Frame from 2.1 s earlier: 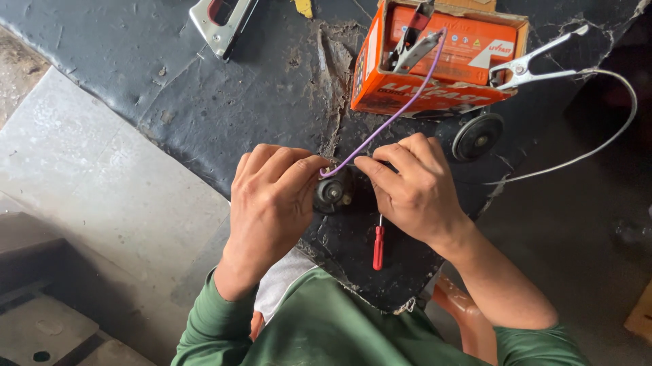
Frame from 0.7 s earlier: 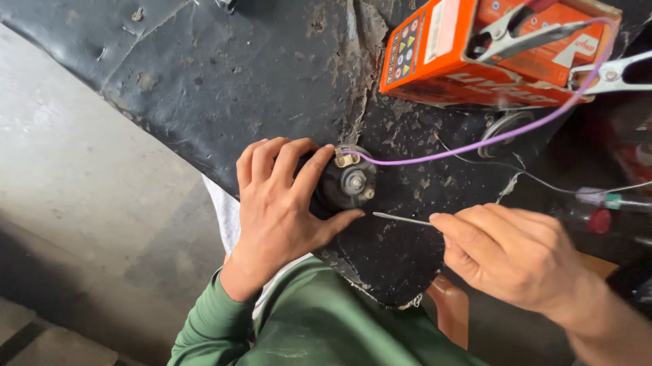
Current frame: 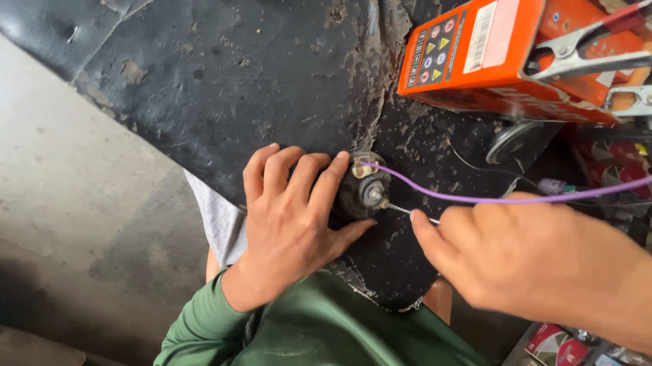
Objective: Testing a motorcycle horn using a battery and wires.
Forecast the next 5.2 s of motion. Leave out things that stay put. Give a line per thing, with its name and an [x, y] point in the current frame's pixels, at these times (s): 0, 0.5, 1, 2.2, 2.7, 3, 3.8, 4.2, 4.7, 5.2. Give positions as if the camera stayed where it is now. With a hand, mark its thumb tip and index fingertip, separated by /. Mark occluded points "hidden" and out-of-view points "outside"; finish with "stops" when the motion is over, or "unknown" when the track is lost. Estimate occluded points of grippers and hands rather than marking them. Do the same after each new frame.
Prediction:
grey round motorcycle horn: [365, 188] [355, 176] [354, 178] [371, 198] stops
red-handled screwdriver: [428, 219] [420, 224] [422, 215] [467, 251] [467, 251] [467, 251] [459, 245] [455, 242] [448, 244] [508, 276]
purple wire with clamp: [530, 199] [530, 199] [530, 199] [570, 167] [576, 167] [575, 166] [590, 158] [614, 172] [485, 118] [537, 157]
white wire with clamp: [570, 201] [570, 201] [570, 201] [637, 203] [631, 202] [635, 203] outside [638, 216] [579, 168] [554, 191]
left hand: [362, 223]/[342, 156] [354, 204]/[332, 147] [353, 206]/[327, 145] [369, 179]/[382, 167] [372, 181]/[385, 166] [372, 179]/[383, 165] [409, 218]/[437, 184] [297, 198]/[293, 193] [344, 102]/[340, 92] [369, 145]/[368, 139]
right hand: [468, 253]/[421, 212] [430, 274]/[408, 214] [434, 231]/[425, 217] [400, 180]/[392, 165] [403, 180]/[392, 164] [402, 179]/[389, 165] [456, 215]/[480, 215] [439, 272]/[463, 261] [440, 243]/[445, 231] [480, 271]/[489, 249]

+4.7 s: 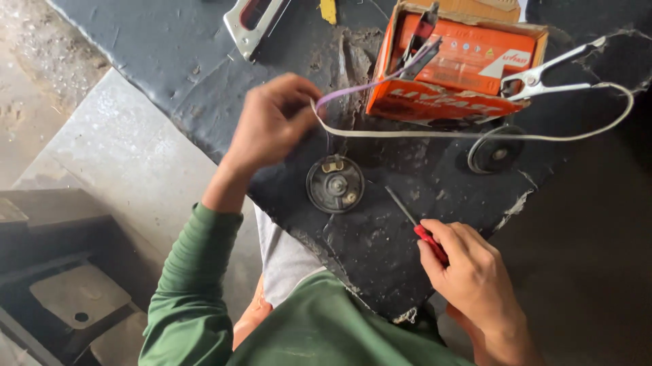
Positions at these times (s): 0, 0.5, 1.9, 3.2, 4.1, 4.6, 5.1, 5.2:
red-handled screwdriver: [420, 230] [444, 242] [365, 211] [375, 204] [392, 208] [378, 206] [414, 217] [456, 220]
purple wire with clamp: [367, 86] [416, 113] [400, 137] stops
white wire with clamp: [509, 136] [494, 163] [472, 195] [497, 171] [506, 179] [501, 186] [508, 179] [504, 186]
left hand: [317, 105]/[314, 98] [338, 137]/[340, 133] [337, 145]/[339, 134] [340, 142]/[341, 134] [338, 145]/[339, 137] [335, 150]/[339, 139] [333, 145]/[333, 133] [336, 146]/[334, 131]
right hand: [424, 237]/[425, 222] [433, 247]/[442, 225] [370, 216]/[395, 215] [394, 242]/[390, 210] [395, 229]/[406, 194] [389, 228]/[397, 208] [424, 222]/[430, 211] [459, 220]/[466, 210]

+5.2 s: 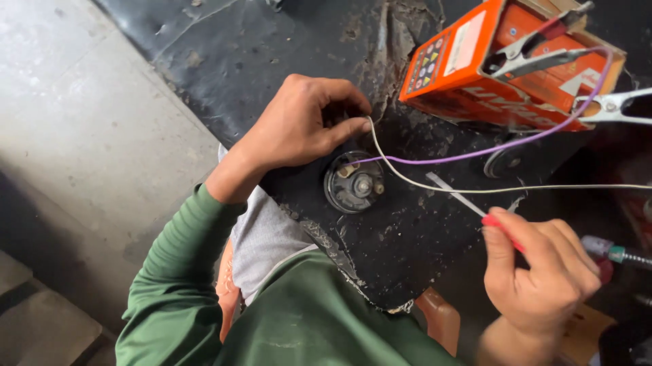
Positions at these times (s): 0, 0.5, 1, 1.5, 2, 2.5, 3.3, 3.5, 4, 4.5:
grey round motorcycle horn: [354, 183] [354, 183] [354, 183] [354, 183] [371, 214] [398, 200] [414, 205] stops
red-handled screwdriver: [485, 218] [471, 209] stops
purple wire with clamp: [525, 139] [525, 139] [525, 139] [497, 114] [461, 92] [455, 47] [419, 62] [409, 41] [446, 80] [488, 92]
white wire with clamp: [530, 188] [569, 190] [618, 200] [625, 212] [641, 221] [641, 221] outside [651, 204] [610, 192] [623, 185]
left hand: [365, 126]/[364, 108] [316, 119]/[317, 106] [349, 146]/[346, 129] [359, 160]/[361, 145] [368, 159]/[368, 153] [372, 112]/[374, 103] [324, 61]/[344, 24] outside [591, 47]/outside [640, 12]/outside
right hand: [484, 217]/[496, 209] [426, 229]/[435, 225] [447, 231]/[470, 235] [442, 220]/[457, 209] [346, 228]/[384, 170] [364, 212]/[403, 162] [562, 246]/[571, 247] outside [635, 110]/outside outside

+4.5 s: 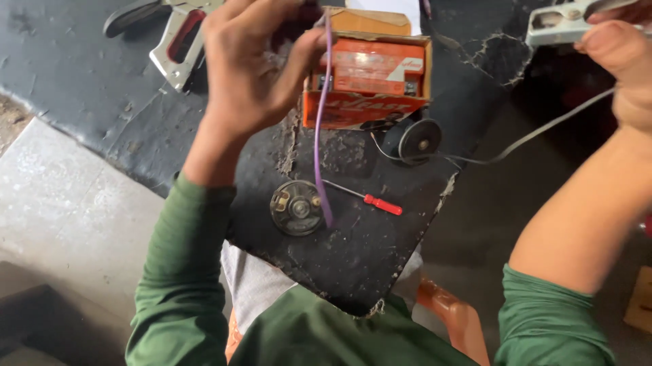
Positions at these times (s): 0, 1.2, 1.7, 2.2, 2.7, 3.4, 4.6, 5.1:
grey round motorcycle horn: [298, 207] [298, 207] [298, 207] [274, 173] [234, 113] stops
black round motorcycle horn: [419, 141] [419, 141] [419, 141] [419, 141] [399, 189] [321, 222] stops
purple wire with clamp: [320, 112] [285, 124] [276, 129] [276, 129] [269, 144] [332, 148] [313, 146] [317, 148]
white wire with clamp: [530, 137] [468, 141] [490, 131] [490, 131] [490, 131] [490, 131] [477, 138] [477, 141]
left hand: [334, 41]/[314, 21] [316, 69]/[309, 51] [300, 144]/[277, 68] [278, 184]/[278, 151] [252, 214]/[242, 189] [308, 240]/[312, 211] [317, 204]/[314, 197] [318, 205]/[315, 199]
right hand: [584, 49]/[592, 44] [427, 87]/[441, 56] [484, 158]/[542, 96] [414, 191]/[427, 163] [383, 216]/[424, 191] [359, 218]/[367, 205] [355, 205]/[355, 202] [354, 207]/[354, 205]

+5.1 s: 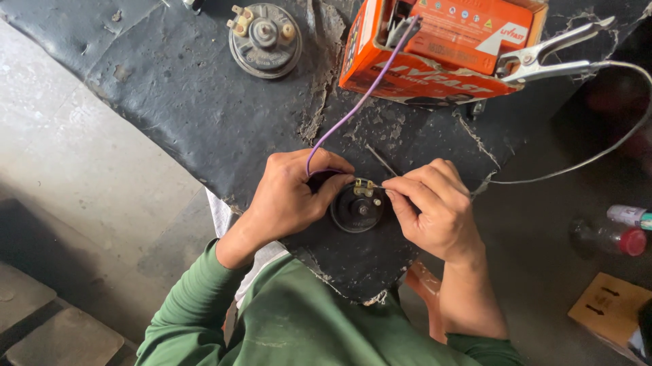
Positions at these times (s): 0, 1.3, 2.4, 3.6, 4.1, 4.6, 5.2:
black round motorcycle horn: [358, 205] [358, 205] [358, 205] [358, 205] [358, 205] [358, 205] [357, 186]
purple wire with clamp: [359, 105] [353, 100] [344, 94] [344, 108] [345, 108] [346, 107] [339, 100]
white wire with clamp: [606, 151] [607, 142] [603, 143] [611, 146] [611, 145] [612, 141] [610, 134]
left hand: [348, 176]/[346, 169] [349, 183]/[354, 172] [358, 191]/[351, 181] [360, 197]/[349, 192] [356, 200]/[348, 192] [357, 201]/[350, 192] [345, 176]/[338, 170]
right hand: [388, 185]/[389, 183] [402, 186]/[405, 182] [390, 193]/[396, 192] [386, 192]/[393, 192] [388, 194]/[396, 195] [385, 193]/[395, 193] [392, 189]/[395, 189]

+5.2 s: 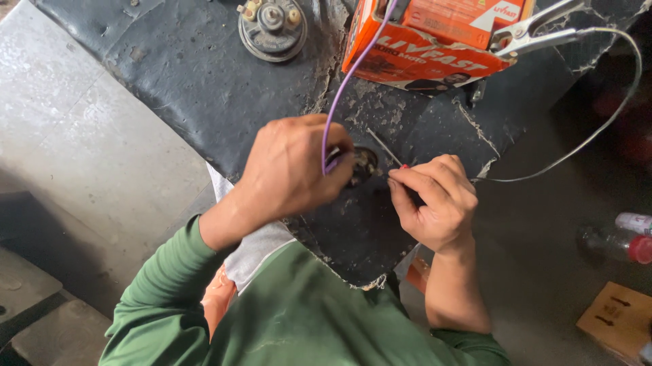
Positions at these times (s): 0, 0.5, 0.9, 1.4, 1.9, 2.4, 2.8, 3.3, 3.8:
black round motorcycle horn: [359, 167] [343, 161] [343, 161] [345, 162] [347, 161] [345, 160] [344, 161] [340, 161] [345, 163]
purple wire with clamp: [344, 83] [373, 100] [428, 102] [510, 121] [489, 159] [478, 180] [479, 173] [458, 164] [465, 152]
white wire with clamp: [603, 126] [569, 173] stops
left hand: [348, 157]/[341, 151] [323, 176]/[312, 164] [332, 224]/[318, 215] [348, 193]/[329, 135] [346, 195]/[327, 141] [341, 197]/[323, 140] [341, 197]/[323, 140] [340, 196]/[320, 139] [329, 145]/[331, 142]
right hand: [392, 173]/[396, 172] [400, 167]/[414, 152] [339, 205]/[349, 199] [387, 152]/[401, 154] [366, 138]/[375, 140] [366, 137]/[376, 138] [367, 138]/[379, 139] [352, 139]/[357, 141] [357, 139]/[365, 140]

